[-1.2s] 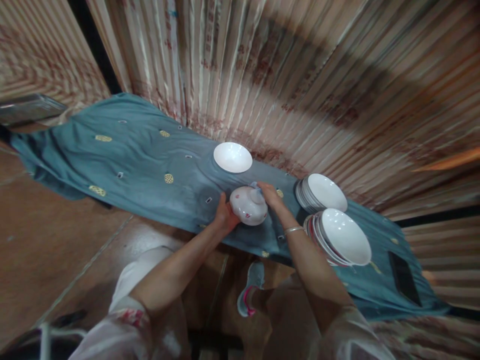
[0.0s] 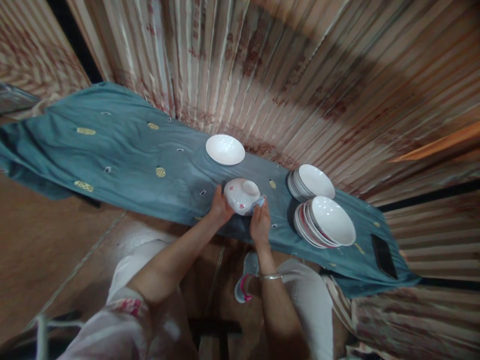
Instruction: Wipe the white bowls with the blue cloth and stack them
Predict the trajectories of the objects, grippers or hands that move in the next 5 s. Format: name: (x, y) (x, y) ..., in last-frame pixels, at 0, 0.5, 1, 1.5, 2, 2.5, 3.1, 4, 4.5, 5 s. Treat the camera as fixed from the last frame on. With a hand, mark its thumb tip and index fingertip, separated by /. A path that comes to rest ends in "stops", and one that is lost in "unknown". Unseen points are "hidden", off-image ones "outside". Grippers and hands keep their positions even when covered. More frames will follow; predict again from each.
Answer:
small blue cloth: (259, 203) (254, 209) (246, 206) (237, 191) (230, 189) (246, 180) (258, 188) (243, 206) (234, 193) (234, 186)
right hand: (258, 206)/(262, 196) (249, 217)/(259, 203) (243, 221)/(245, 201) (237, 208)/(231, 194) (233, 190)/(233, 185) (247, 180)/(244, 178) (261, 188)/(256, 184) (240, 216)/(245, 198) (232, 211)/(224, 198) (224, 195)/(220, 196)

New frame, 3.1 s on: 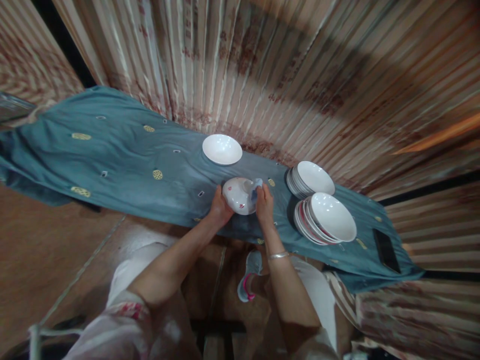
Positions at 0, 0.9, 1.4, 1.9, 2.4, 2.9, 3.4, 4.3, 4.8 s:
small blue cloth: (257, 187) (242, 206) (232, 193) (233, 186) (233, 180) (233, 175) (251, 177) (259, 204) (254, 209)
right hand: (260, 187)/(254, 183) (240, 216)/(244, 198) (232, 211)/(223, 198) (223, 195)/(219, 197) (220, 186)/(223, 188) (235, 174)/(235, 180) (254, 176)/(251, 183) (258, 208)/(261, 197) (249, 218)/(259, 204)

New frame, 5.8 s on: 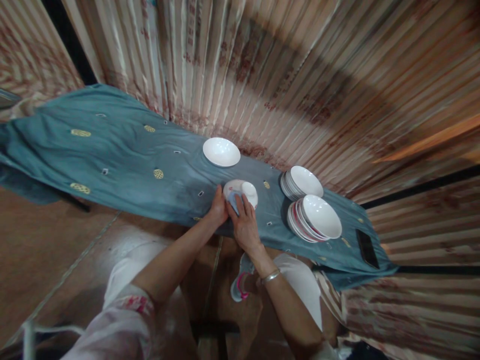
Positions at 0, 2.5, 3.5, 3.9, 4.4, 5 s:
small blue cloth: (234, 201) hidden (242, 211) (252, 191) stops

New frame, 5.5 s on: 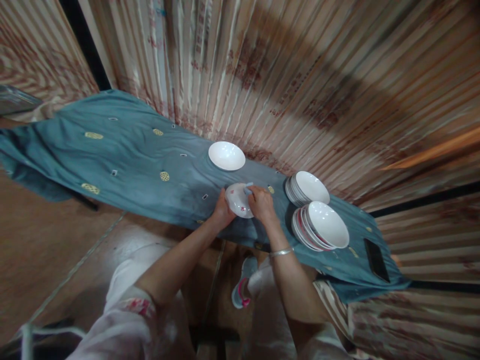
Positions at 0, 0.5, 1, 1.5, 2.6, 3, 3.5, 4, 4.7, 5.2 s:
small blue cloth: (248, 189) (236, 194) (253, 186) (260, 196) (237, 205) (233, 193) (235, 185) (245, 191) (259, 199) (246, 206)
right hand: (253, 195)/(244, 189) (240, 192)/(236, 189) (253, 185)/(246, 185) (263, 196)/(258, 192) (240, 219)/(234, 202) (236, 201)/(231, 192) (239, 185)/(236, 186) unknown

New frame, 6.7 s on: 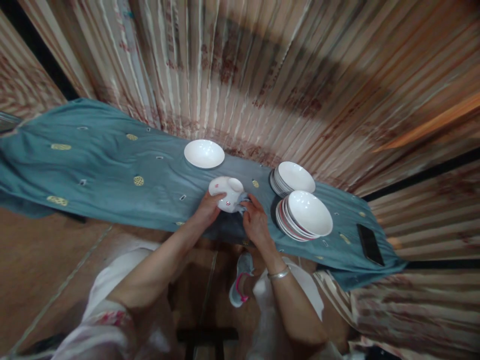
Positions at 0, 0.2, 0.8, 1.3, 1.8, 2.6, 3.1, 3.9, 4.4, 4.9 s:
white bowl with red flowers: (227, 194) (231, 192) (231, 191) (235, 201) stops
small blue cloth: (241, 203) (244, 203) (252, 204) (252, 194) (242, 193) (229, 191) (224, 206) (235, 204) (224, 203) (238, 212)
left hand: (228, 194)/(225, 180) (235, 193)/(229, 182) (224, 209)/(237, 205) (225, 215)/(239, 202) (236, 223)/(215, 186) stops
right hand: (248, 213)/(238, 204) (250, 208)/(241, 198) (258, 205)/(248, 200) (257, 198)/(251, 189) unknown

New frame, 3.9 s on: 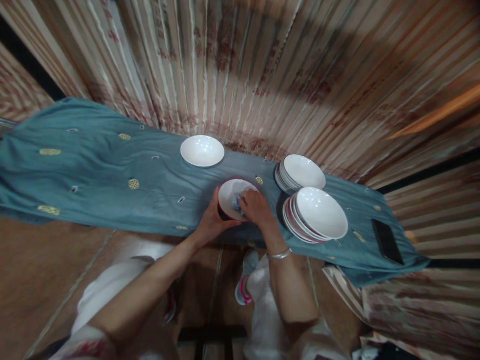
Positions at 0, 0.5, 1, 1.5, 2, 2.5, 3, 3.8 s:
white bowl with red flowers: (239, 200) (240, 200) (239, 200) (240, 200) (239, 197) (241, 195) (247, 190) (317, 197)
small blue cloth: (238, 204) (225, 204) (240, 215) (255, 234) (254, 228) (253, 223) (257, 219) (326, 233)
left hand: (239, 223)/(218, 187) (239, 222)/(219, 187) (239, 223)/(219, 186) (241, 221)/(223, 186) (240, 217)/(223, 185) (242, 214)/(222, 185) (250, 211)/(227, 179) (318, 229)/(286, 177)
right hand: (240, 200)/(239, 201) (226, 209)/(222, 203) (242, 216)/(239, 219) (252, 224)/(263, 231) (251, 208)/(253, 218) (254, 204)/(254, 207) (263, 200)/(260, 200) (348, 214)/(332, 219)

